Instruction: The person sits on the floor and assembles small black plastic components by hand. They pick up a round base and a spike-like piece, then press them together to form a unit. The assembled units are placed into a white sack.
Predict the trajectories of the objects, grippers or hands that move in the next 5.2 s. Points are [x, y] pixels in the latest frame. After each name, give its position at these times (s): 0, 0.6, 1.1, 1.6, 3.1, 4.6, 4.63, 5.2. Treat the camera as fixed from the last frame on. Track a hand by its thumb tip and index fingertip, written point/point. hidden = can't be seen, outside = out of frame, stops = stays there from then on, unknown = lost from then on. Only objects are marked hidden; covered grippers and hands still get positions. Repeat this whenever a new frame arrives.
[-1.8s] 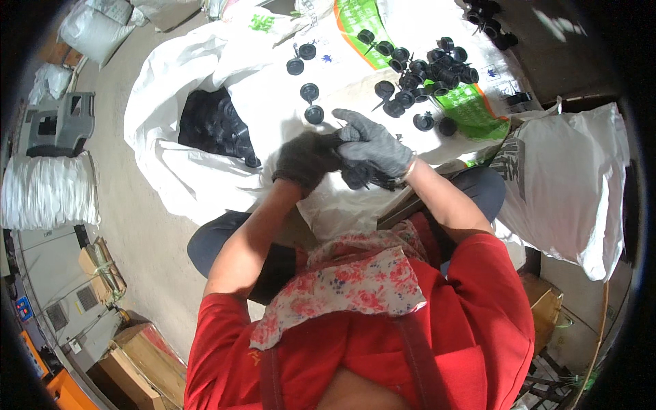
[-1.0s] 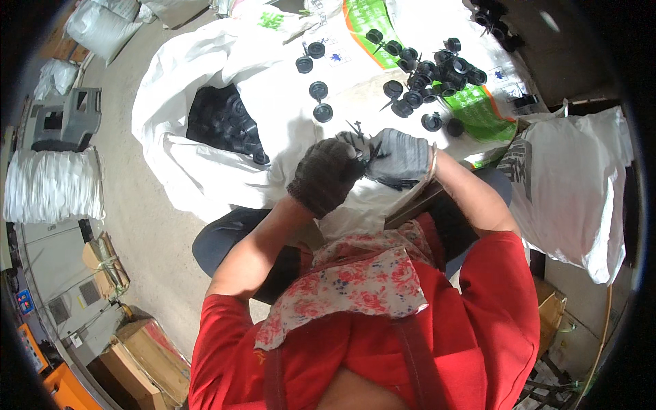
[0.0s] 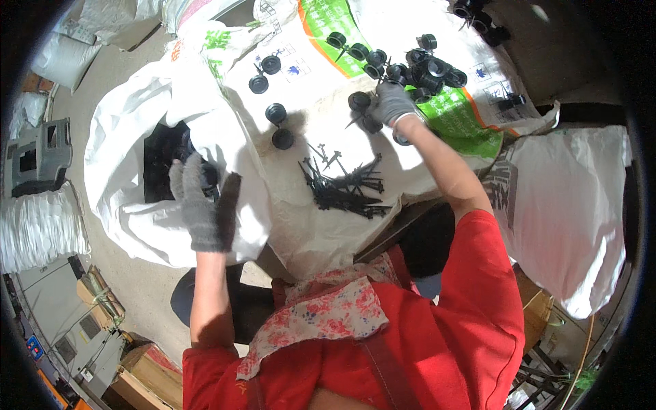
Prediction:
pair of black caps on a sprue: hidden hidden [321, 167] [307, 220] [268, 188] hidden hidden hidden
pair of black caps on a sprue: hidden hidden hidden [344, 221] [344, 221] [305, 226] [311, 227] [280, 210]
left hand: [227, 181]/[194, 157] [257, 184]/[238, 155] [286, 190]/[272, 171] [309, 203]/[310, 191] [276, 211]/[259, 186] [304, 261]/[312, 250] [306, 263]/[311, 250] [265, 213]/[272, 198]
right hand: [366, 104]/[378, 97] [397, 92]/[415, 88] [350, 188]/[339, 151] [350, 232]/[337, 186] [275, 167]/[271, 151] [321, 230]/[309, 203] [325, 230]/[312, 205] [292, 185]/[284, 180]

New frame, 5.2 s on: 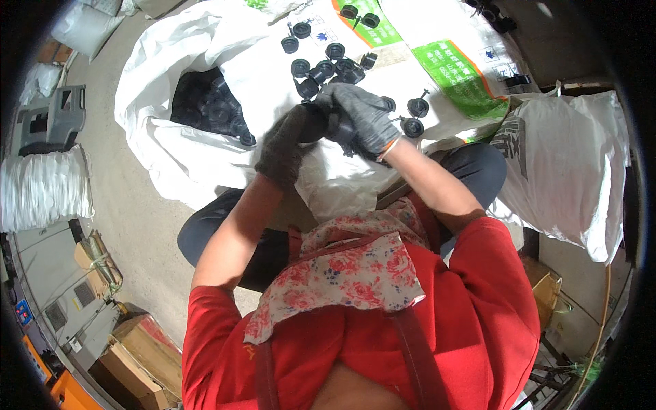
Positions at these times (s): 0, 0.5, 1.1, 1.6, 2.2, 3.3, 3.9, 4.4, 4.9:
pair of black caps on a sprue: [415, 117] [415, 117] [339, 114] [336, 136] [371, 125] hidden hidden hidden hidden
pair of black caps on a sprue: hidden hidden hidden hidden hidden [370, 125] [357, 137] [350, 144] [331, 115]
left hand: [308, 118]/[314, 111] [286, 104]/[262, 80] [346, 116]/[332, 101] [319, 118]/[347, 123] [301, 99]/[319, 95] [322, 117]/[301, 90] [354, 146]/[353, 139] [344, 163]/[343, 161] [343, 140]/[341, 110]
right hand: [334, 100]/[325, 100] [384, 92]/[380, 80] [370, 127]/[361, 120] [354, 137]/[347, 121] [372, 93]/[353, 110] [382, 128]/[373, 116] [367, 154]/[367, 104] [368, 170]/[368, 166] [330, 104]/[326, 91]

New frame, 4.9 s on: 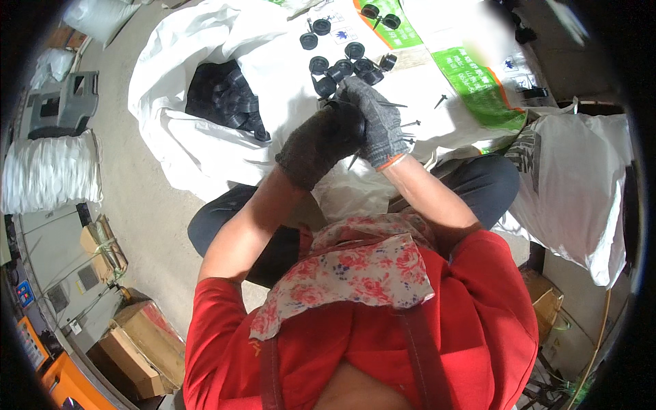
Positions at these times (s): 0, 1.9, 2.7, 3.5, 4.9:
pair of black caps on a sprue: hidden hidden [346, 114] [350, 147] hidden
white woven sack of black caps: [212, 100] [212, 100] [217, 120] [207, 103] [207, 103]
left hand: [358, 143]/[357, 113] [328, 116]/[342, 107] [221, 163]/[203, 159] [340, 156]/[354, 149] [305, 123]/[282, 96]
right hand: [346, 106]/[342, 93] [342, 95]/[337, 84] [349, 123]/[355, 122] [355, 147]/[347, 136] [353, 105]/[360, 98]

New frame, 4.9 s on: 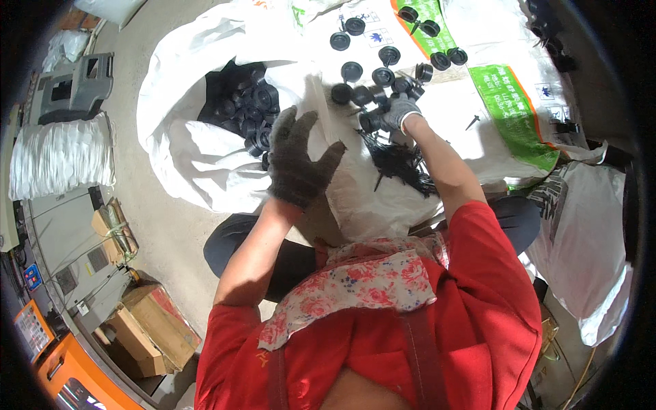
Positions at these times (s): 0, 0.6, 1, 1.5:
pair of black caps on a sprue: [373, 120] [392, 160] [392, 163] [378, 162]
left hand: [336, 148]/[314, 116] [378, 165]/[372, 144] [376, 168]/[370, 148] [369, 151]/[378, 146]
right hand: [385, 116]/[392, 108] [407, 162]/[400, 155] [400, 179]/[399, 165] [384, 178]/[388, 156]

